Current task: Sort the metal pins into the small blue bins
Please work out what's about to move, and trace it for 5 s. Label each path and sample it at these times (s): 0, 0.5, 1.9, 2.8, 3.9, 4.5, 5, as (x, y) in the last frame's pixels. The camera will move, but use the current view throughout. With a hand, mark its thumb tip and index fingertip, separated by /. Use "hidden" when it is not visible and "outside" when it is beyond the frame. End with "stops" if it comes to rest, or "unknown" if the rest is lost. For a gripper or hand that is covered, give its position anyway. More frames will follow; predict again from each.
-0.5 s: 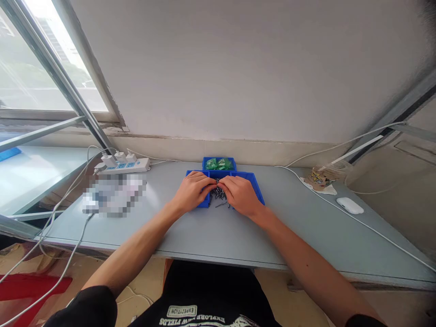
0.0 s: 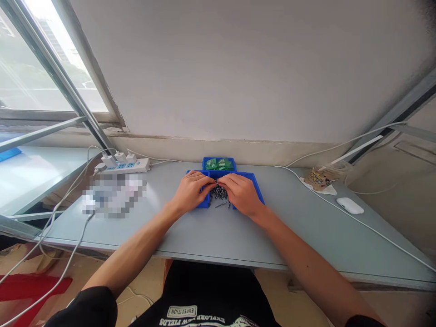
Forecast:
small dark metal pin: (217, 183) (248, 162) hidden hidden hidden hidden hidden
small dark metal pin: (221, 205) hidden (217, 182) stops
left hand: (216, 185)/(215, 186) (221, 202)/(218, 200) (217, 185)/(214, 189) (217, 184)/(218, 185) (214, 182)/(214, 183) (217, 187)/(218, 188) (219, 188)/(218, 189)
right hand: (223, 182)/(217, 185) (251, 163)/(247, 163) (222, 185)/(219, 188) (222, 181)/(222, 186) (226, 180)/(222, 185) (221, 185)/(218, 188) (221, 182)/(223, 188)

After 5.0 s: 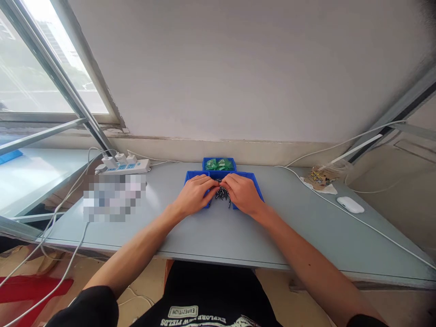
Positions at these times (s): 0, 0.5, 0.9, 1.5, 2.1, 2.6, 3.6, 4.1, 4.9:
small dark metal pin: (219, 183) (250, 163) hidden hidden hidden hidden hidden hidden hidden
small dark metal pin: hidden hidden hidden hidden hidden (215, 190) (218, 180) stops
left hand: (219, 188)/(219, 189) (215, 184)/(215, 186) stops
right hand: (221, 182)/(223, 189) (255, 161)/(248, 166) (220, 188)/(216, 190) (223, 203)/(216, 205) (223, 205)/(216, 201) (220, 195)/(214, 193) (224, 181)/(220, 181) (222, 181)/(222, 182) (221, 182)/(221, 184)

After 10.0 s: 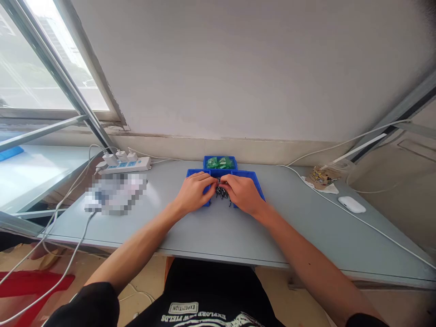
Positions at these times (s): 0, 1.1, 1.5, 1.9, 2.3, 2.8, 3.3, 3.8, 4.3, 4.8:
small dark metal pin: hidden hidden hidden hidden hidden hidden hidden (218, 190) (219, 180) (218, 180)
left hand: (215, 184)/(218, 186) (212, 179)/(213, 179) (196, 179)/(200, 174) (207, 180)/(213, 179) (213, 186)/(220, 186) (214, 187)/(220, 187) (214, 188)/(221, 187) (214, 188)/(221, 188) (216, 184)/(217, 185) (215, 184)/(217, 185)
right hand: (220, 184)/(219, 183) (217, 187)/(221, 189) (214, 204)/(215, 206) (217, 203)/(218, 207) (220, 202)/(218, 206) (219, 201)/(218, 205) (219, 202)/(219, 204) (221, 201)/(217, 200) (226, 185)/(220, 186) (224, 184)/(217, 185)

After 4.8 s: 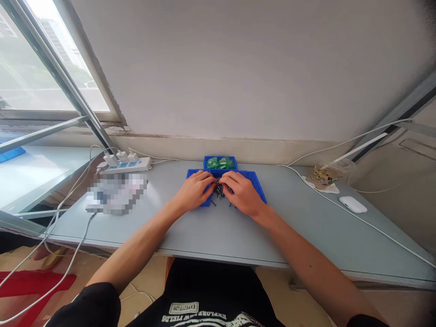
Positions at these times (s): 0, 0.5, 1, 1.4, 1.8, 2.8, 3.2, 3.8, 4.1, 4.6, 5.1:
left hand: (215, 184)/(217, 185) (215, 185)/(217, 187) (215, 185)/(215, 188) (215, 185)/(216, 188) (214, 186)/(215, 189) (215, 186)/(215, 189) (214, 186)/(215, 189) (214, 187)/(215, 190) (215, 186)/(216, 189) (215, 186)/(215, 189) (207, 176)/(208, 180)
right hand: (224, 184)/(217, 185) (224, 186)/(215, 187) (221, 183)/(216, 184) (219, 185)/(218, 186) (217, 185)/(220, 187) (218, 186)/(221, 188) (217, 187)/(221, 189) (218, 187)/(219, 189) (218, 186)/(219, 189) (219, 185)/(219, 188) (215, 198)/(216, 199)

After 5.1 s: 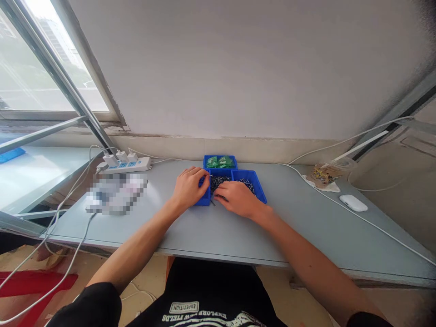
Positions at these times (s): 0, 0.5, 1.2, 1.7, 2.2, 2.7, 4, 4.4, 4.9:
small dark metal pin: (213, 202) (214, 203) (216, 203) (216, 190) (219, 180) stops
left hand: (207, 176)/(208, 179) (204, 176)/(207, 172) (214, 186)/(219, 185) (215, 186)/(219, 185) (215, 185)/(217, 186) stops
right hand: (215, 197)/(216, 199) (217, 205)/(216, 208) (221, 205)/(220, 208) (223, 201)/(217, 201) (225, 184)/(221, 186) (223, 184)/(217, 184) (218, 184)/(220, 185) stops

